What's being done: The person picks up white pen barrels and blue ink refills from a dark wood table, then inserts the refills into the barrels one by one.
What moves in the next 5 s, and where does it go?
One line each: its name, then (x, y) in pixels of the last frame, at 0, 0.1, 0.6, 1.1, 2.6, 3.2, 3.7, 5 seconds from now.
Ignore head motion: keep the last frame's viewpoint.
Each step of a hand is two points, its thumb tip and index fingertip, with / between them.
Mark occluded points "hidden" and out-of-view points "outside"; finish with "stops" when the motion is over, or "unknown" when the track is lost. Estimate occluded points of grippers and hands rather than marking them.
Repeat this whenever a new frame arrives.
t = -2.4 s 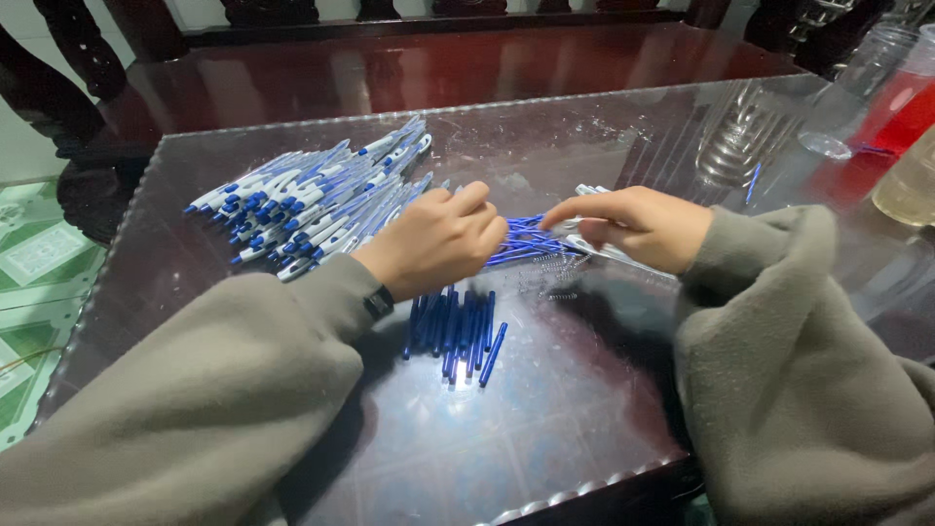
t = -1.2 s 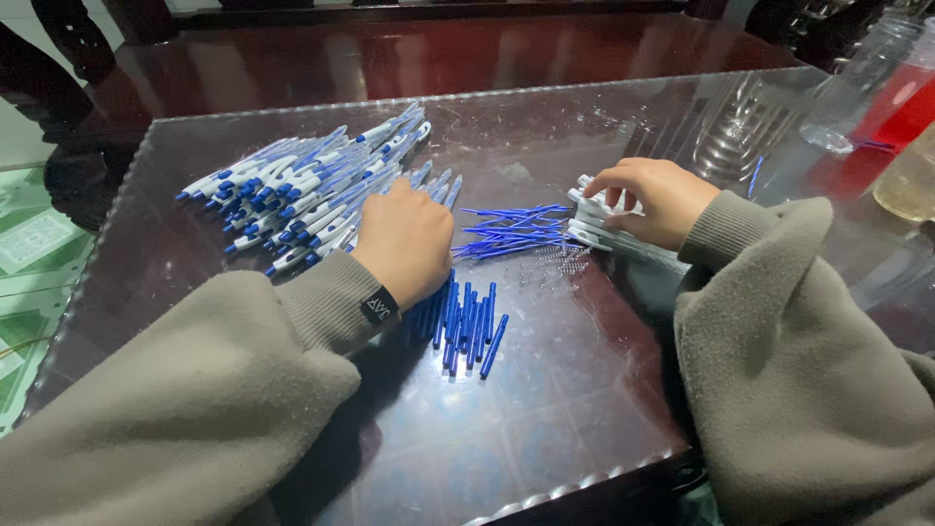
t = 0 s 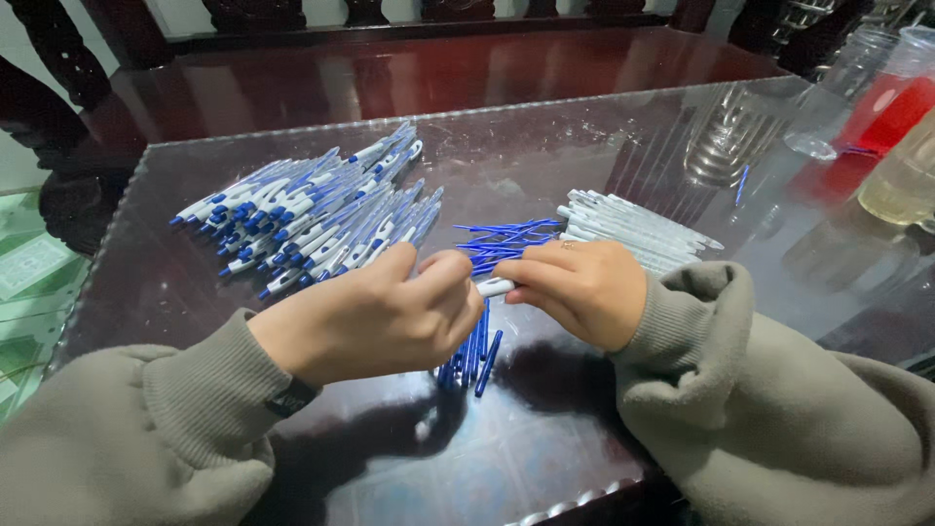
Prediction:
white and blue pen: (500, 286) (500, 285) (502, 278) (522, 265) (588, 252) (614, 249) hidden hidden
left hand: (446, 284)/(429, 302) (449, 276)/(425, 311) (476, 284)/(424, 310) (482, 268)/(461, 314) (494, 243)/(485, 246) (431, 234)/(418, 207) (409, 262)/(402, 257) (517, 257)/(472, 270)
right hand: (509, 294)/(500, 275) (509, 293)/(495, 275) (516, 285)/(496, 265) (524, 276)/(507, 258) (574, 237)/(542, 227) (606, 262)/(581, 243) (618, 231)/(590, 209) (546, 258)/(535, 252)

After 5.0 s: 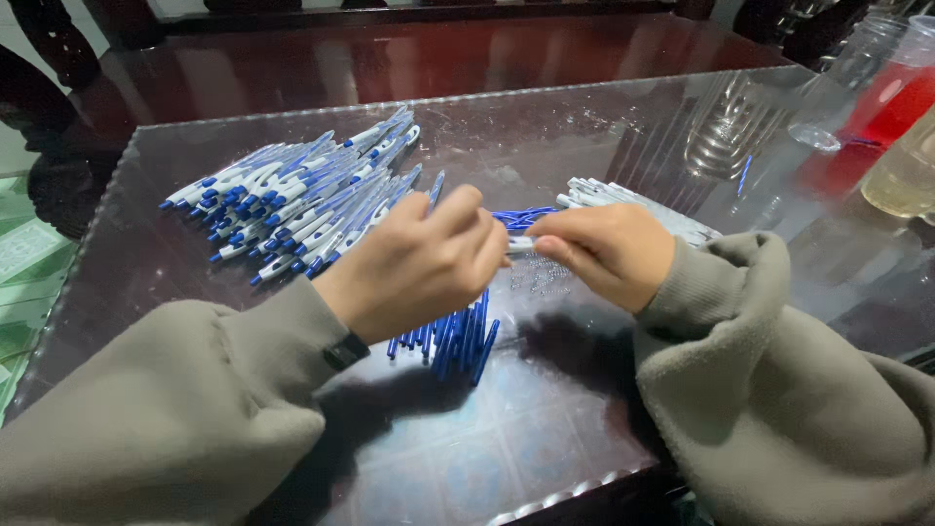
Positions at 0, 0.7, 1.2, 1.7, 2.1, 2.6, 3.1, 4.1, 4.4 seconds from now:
white and blue pen: (523, 244) (556, 228) (580, 217) (574, 236) (597, 231) (649, 200) hidden hidden hidden
left hand: (513, 246)/(467, 258) (482, 239)/(463, 269) (460, 307)/(413, 313) (487, 228)/(476, 245) (448, 217)/(443, 225) (416, 250)/(393, 235) (408, 253)/(383, 245) (449, 318)/(451, 286) (439, 282)/(415, 303)
right hand: (542, 247)/(531, 241) (576, 233)/(496, 229) (584, 204)/(534, 196) (560, 234)/(521, 233) (592, 235)/(567, 218) (597, 232)/(584, 236) (603, 205)/(601, 193) (463, 312)/(430, 273) (483, 294)/(454, 276)

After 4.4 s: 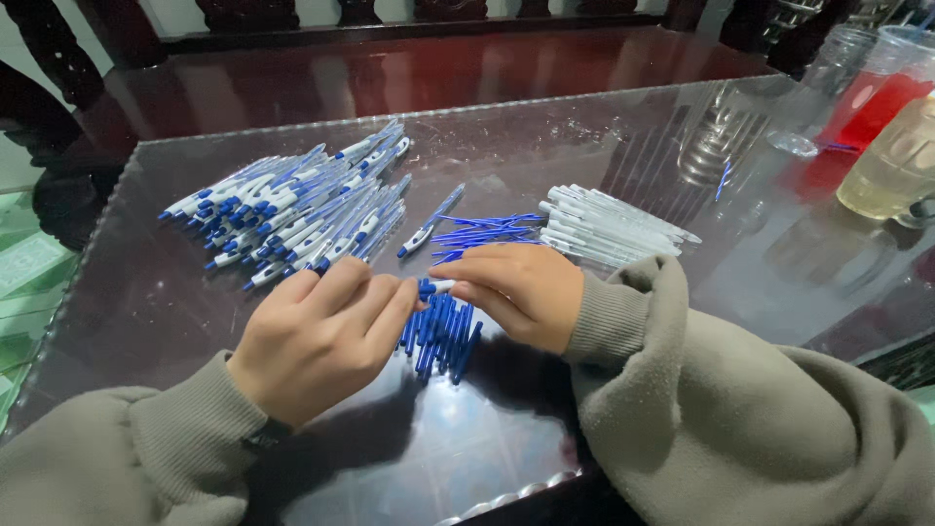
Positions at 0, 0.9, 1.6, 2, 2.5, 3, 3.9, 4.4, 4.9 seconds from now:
white and blue pen: (443, 286) (545, 224) (539, 216) (605, 207) (634, 203) hidden hidden hidden hidden
white and blue pen: (431, 222) (431, 222) (431, 222) (431, 222) (431, 222) (426, 214) (465, 234) (502, 227) (528, 223)
left hand: (412, 280)/(391, 300) (385, 254)/(372, 287) (443, 254)/(440, 215) (444, 209)/(437, 213) (414, 249)/(390, 239) (396, 208)/(388, 217) (487, 238)/(454, 243) (392, 251)/(350, 281) (456, 298)/(420, 284)
right hand: (456, 292)/(431, 276) (523, 222)/(498, 216) (524, 213)/(500, 215) (581, 218)/(567, 214) (594, 223)/(585, 202) (568, 201)/(566, 183) (505, 242)/(482, 233) (546, 201)/(510, 188) (530, 225)/(499, 217)

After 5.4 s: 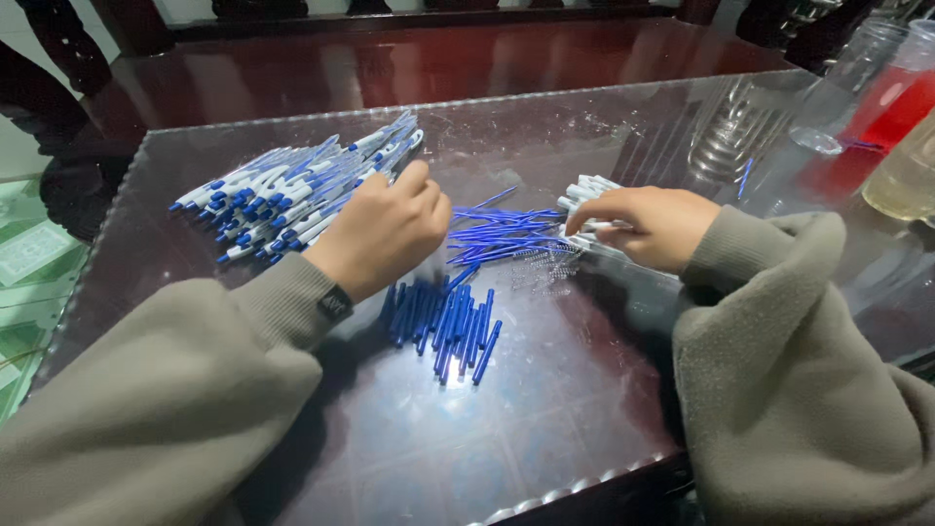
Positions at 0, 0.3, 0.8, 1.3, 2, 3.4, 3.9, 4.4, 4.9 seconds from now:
white and blue pen: (606, 226) (626, 223) hidden hidden hidden hidden hidden hidden hidden
white and blue pen: hidden hidden hidden hidden (557, 210) (618, 223) hidden hidden hidden
dark blue pen plunger tube: hidden hidden hidden hidden (491, 200) (430, 275) stops
left hand: (424, 210)/(421, 218) (444, 214)/(428, 211) (390, 239)/(382, 240) (471, 220)/(466, 223) (458, 200)/(429, 205) (405, 214)/(393, 203) (357, 278)/(341, 269) (369, 271)/(343, 261) (435, 270)/(423, 287)
right hand: (600, 236)/(575, 231) (603, 247)/(590, 232) (617, 192)/(601, 172) (526, 224)/(525, 136) (555, 207)/(518, 194) (587, 245)/(583, 232) (614, 195)/(601, 179) (609, 188)/(600, 162) (474, 293)/(444, 246)

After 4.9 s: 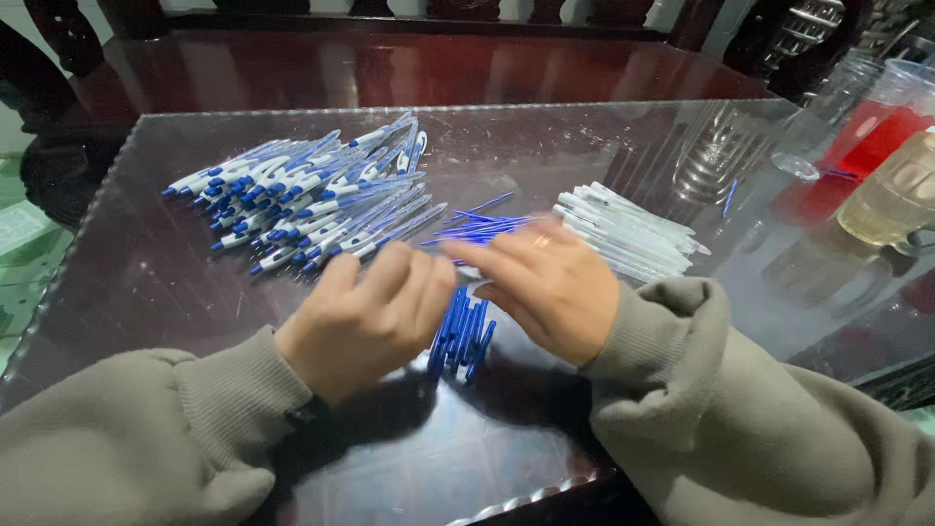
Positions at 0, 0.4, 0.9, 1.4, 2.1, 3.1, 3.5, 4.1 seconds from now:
white and blue pen: (465, 272) (472, 297) (557, 232) (570, 228) (600, 242) hidden hidden hidden
left hand: (440, 267)/(426, 283) (465, 307)/(423, 314) (431, 268)/(404, 301) (444, 295)/(407, 297) (464, 209)/(455, 218) (387, 217)/(382, 214) (496, 225)/(478, 247) (494, 252)/(457, 245)
right hand: (475, 291)/(448, 244) (486, 303)/(475, 291) (546, 231)/(522, 223) (556, 221)/(530, 213) (588, 249)/(573, 244) (607, 210)/(589, 187) (509, 248)/(509, 177) (525, 250)/(516, 231)

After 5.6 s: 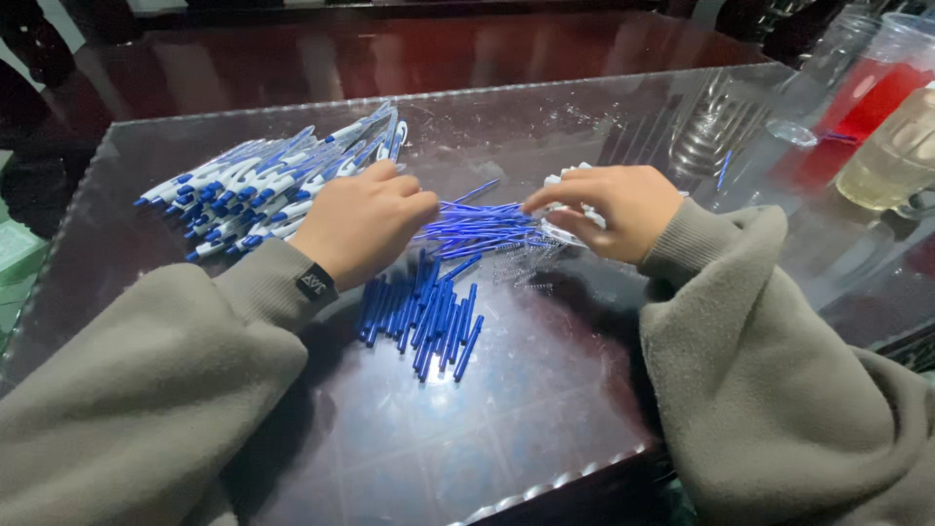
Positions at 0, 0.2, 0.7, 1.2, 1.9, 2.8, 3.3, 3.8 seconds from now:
white and blue pen: (573, 213) (591, 216) (607, 210) hidden hidden hidden hidden hidden
white and blue pen: hidden hidden hidden hidden hidden (387, 230) (467, 202) (519, 185)
left hand: (427, 211)/(417, 217) (422, 217)/(414, 224) (422, 222)/(404, 207) (373, 242)/(351, 226) (352, 230)/(340, 231) (378, 245)/(302, 284) (388, 244)/(373, 261) (402, 269)/(367, 262)
right hand: (549, 215)/(530, 210) (559, 219)/(544, 219) (581, 221)/(561, 212) (619, 152)/(582, 125) (622, 145)/(611, 116) (427, 235)/(418, 224) (472, 227)/(392, 230) (504, 181)/(477, 180)

